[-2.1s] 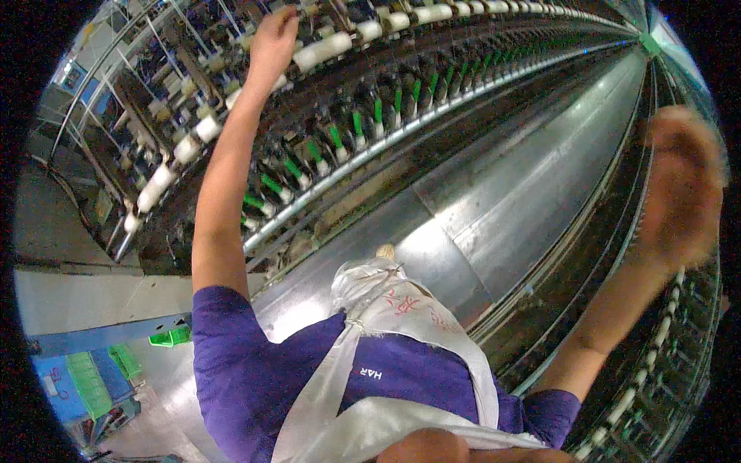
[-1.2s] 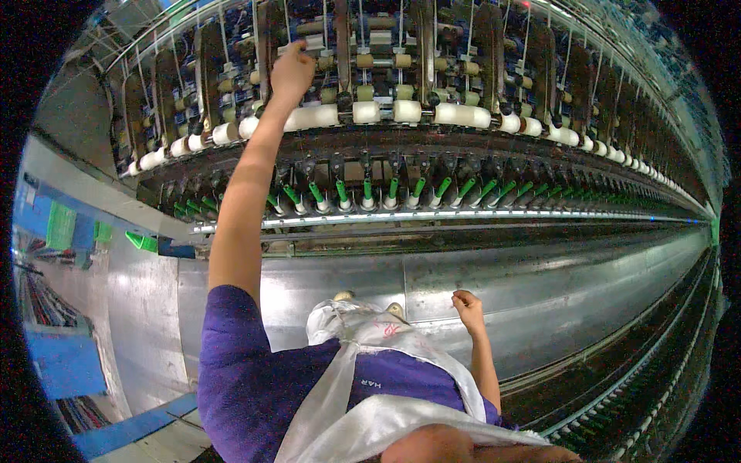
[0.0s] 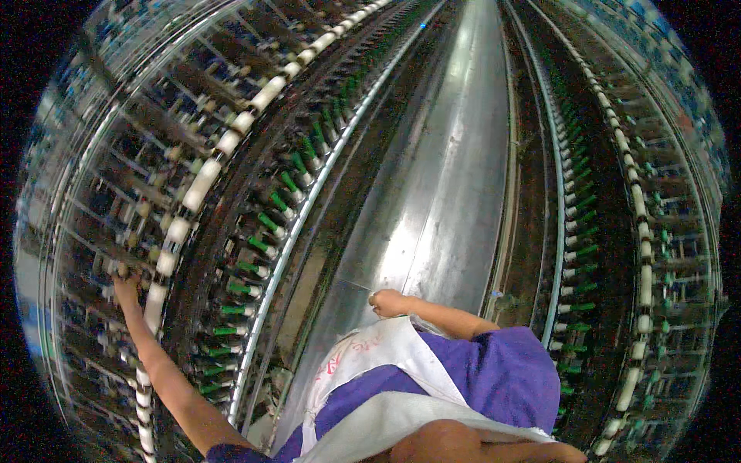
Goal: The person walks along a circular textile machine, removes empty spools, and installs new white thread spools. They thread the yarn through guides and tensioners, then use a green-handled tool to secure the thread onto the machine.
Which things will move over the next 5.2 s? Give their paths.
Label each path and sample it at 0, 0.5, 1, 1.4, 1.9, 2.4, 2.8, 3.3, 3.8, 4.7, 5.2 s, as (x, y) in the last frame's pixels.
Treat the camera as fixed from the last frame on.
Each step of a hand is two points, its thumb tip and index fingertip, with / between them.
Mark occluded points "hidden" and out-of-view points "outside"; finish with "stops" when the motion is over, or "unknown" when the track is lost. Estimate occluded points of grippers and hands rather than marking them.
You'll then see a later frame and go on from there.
left hand: (132, 274)/(115, 269) (137, 274)/(115, 267) (136, 273)/(114, 264) (128, 289)/(110, 283) (315, 160)/(310, 147) (387, 55)/(384, 51) (445, 26)/(448, 22) outside outside outside (412, 23)/(407, 24)
right hand: (376, 310)/(373, 306) (387, 306)/(385, 301) (385, 304)/(382, 300) (408, 296)/(408, 292) (464, 238)/(464, 237) (484, 186)/(485, 189) (501, 177)/(504, 181) (488, 72)/(489, 74) (481, 75)/(483, 77) (479, 67)/(479, 68) (454, 44)/(454, 45)

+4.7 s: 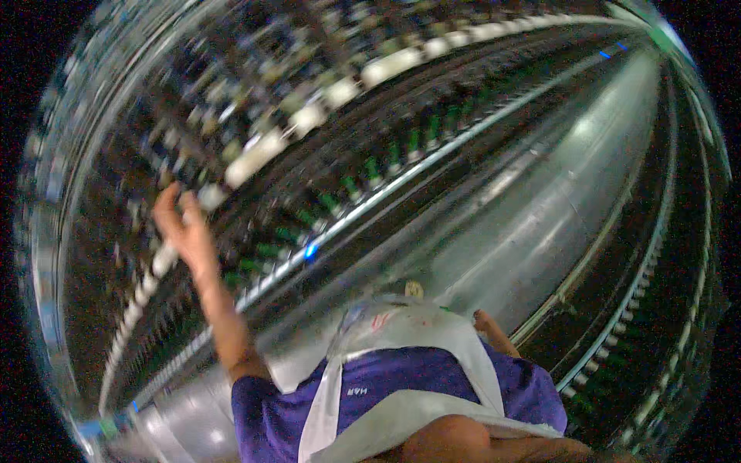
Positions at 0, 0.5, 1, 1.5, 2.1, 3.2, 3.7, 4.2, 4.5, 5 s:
green bobbin with white yarn: (304, 220) (304, 220) (283, 225) (297, 291) (297, 301) (298, 304) (292, 313) (292, 318) (283, 314) (285, 291)
left hand: (186, 201)/(177, 194) (302, 240)/(293, 235) (285, 211)/(280, 214) (244, 266)/(262, 261) (249, 283)/(264, 275) (266, 282)/(271, 282) (259, 296)/(264, 291) (259, 302)/(264, 298) (248, 302)/(253, 297) (244, 278)/(254, 265)
right hand: (471, 320)/(473, 319) (454, 263)/(453, 261) (488, 304)/(491, 302) (408, 274)/(411, 272) (321, 295)/(321, 291) (318, 245)/(320, 233) (306, 216)/(308, 219) (301, 209)/(301, 208) (310, 220)/(311, 224) (305, 287)/(302, 281)

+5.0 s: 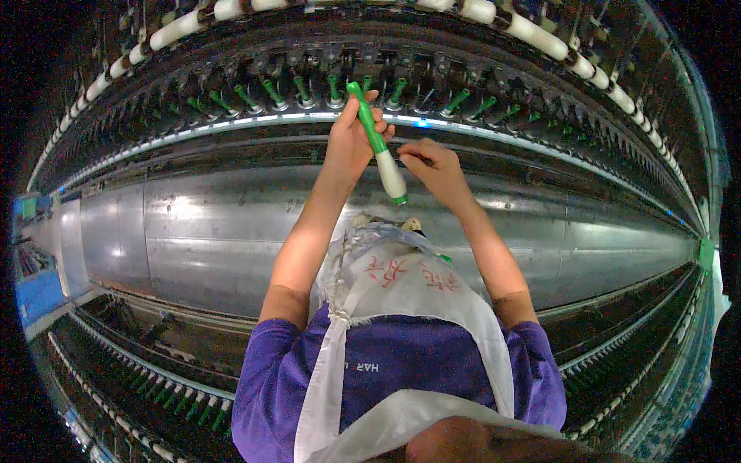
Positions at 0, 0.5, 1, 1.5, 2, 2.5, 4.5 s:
green bobbin with white yarn: (380, 148) (401, 150) (400, 174) (394, 169) (306, 176) (243, 183) (423, 97)
left hand: (351, 98)/(374, 96) (396, 105)/(408, 99) (411, 129)/(416, 130) (409, 173)/(407, 152) (303, 178)/(319, 164) (236, 167)/(237, 172) (398, 178)/(394, 166)
right hand: (406, 162)/(404, 153) (413, 155)/(416, 153) (411, 153)/(417, 148) (436, 142)/(441, 141) (504, 137)/(499, 135) (431, 142)/(431, 138) (421, 138)/(421, 138)

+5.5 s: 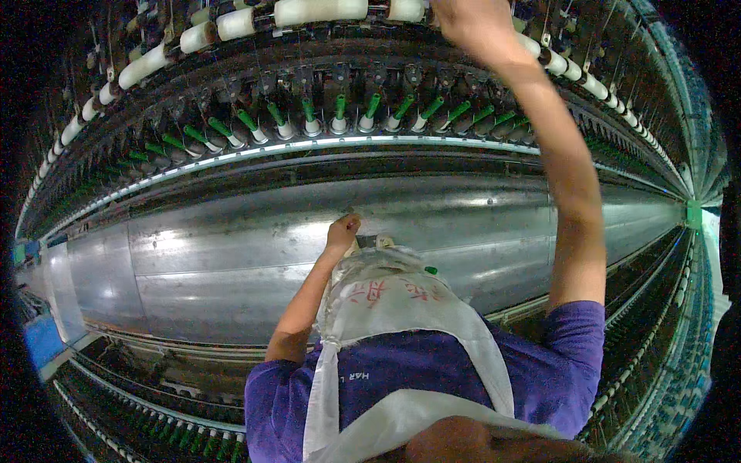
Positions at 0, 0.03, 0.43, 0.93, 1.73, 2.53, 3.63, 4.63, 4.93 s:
green bobbin with white yarn: hidden hidden hidden hidden hidden hidden (45, 217) (44, 257) (46, 258)
left hand: (360, 226)/(358, 216) (358, 226)/(355, 213) (330, 246)/(325, 237) (307, 326)/(302, 320) (169, 317)/(171, 315) (147, 344)/(150, 345) (44, 215)/(44, 214) (38, 242)/(41, 241) (41, 246)/(44, 242)
right hand: (440, 33)/(440, 30) (444, 19)/(447, 17) outside (437, 71)/(440, 65) (260, 219)/(264, 215) (123, 243)/(126, 242) (83, 266)/(86, 264) (45, 263)/(46, 262) (41, 253)/(40, 252)

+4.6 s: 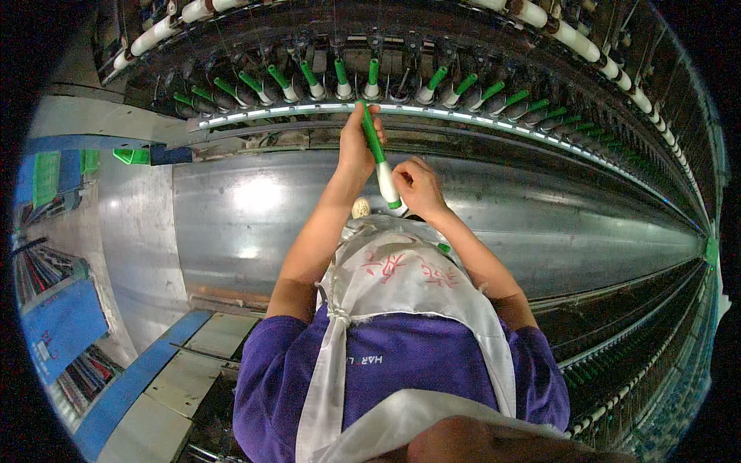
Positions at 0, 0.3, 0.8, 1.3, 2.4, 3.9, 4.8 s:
green bobbin with white yarn: (379, 156) (402, 161) (292, 173) (252, 153) (406, 81) (418, 73) hidden
white segmented clearer roller: outside outside outside outside outside (392, 30) hidden
left hand: (357, 104)/(375, 108) (387, 121)/(394, 117) (309, 173)/(310, 153) (245, 142)/(242, 142) (411, 83)/(403, 75) (395, 31)/(422, 13) (412, 198)/(413, 184)
right hand: (396, 173)/(398, 173) (413, 141)/(415, 138) (501, 125)/(501, 124) (401, 107)/(401, 101) (459, 17)/(447, 18) outside (540, 282)/(540, 280)

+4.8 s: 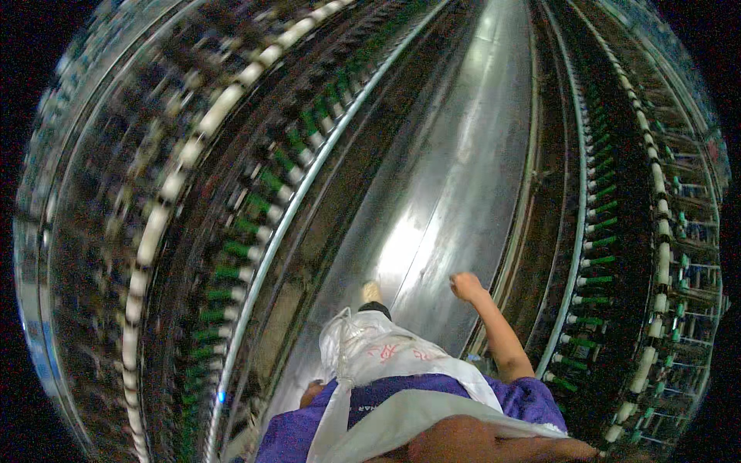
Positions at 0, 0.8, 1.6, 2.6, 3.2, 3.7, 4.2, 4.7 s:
left hand: (316, 379)/(308, 369) (447, 111)/(446, 109) (479, 54)/(476, 54) (480, 19)/(479, 20) outside outside stops
right hand: (455, 285)/(455, 281) (524, 236)/(524, 239) (544, 137)/(544, 140) (535, 58)/(536, 61) (529, 22)/(529, 24) (524, 17)/(524, 19) outside outside

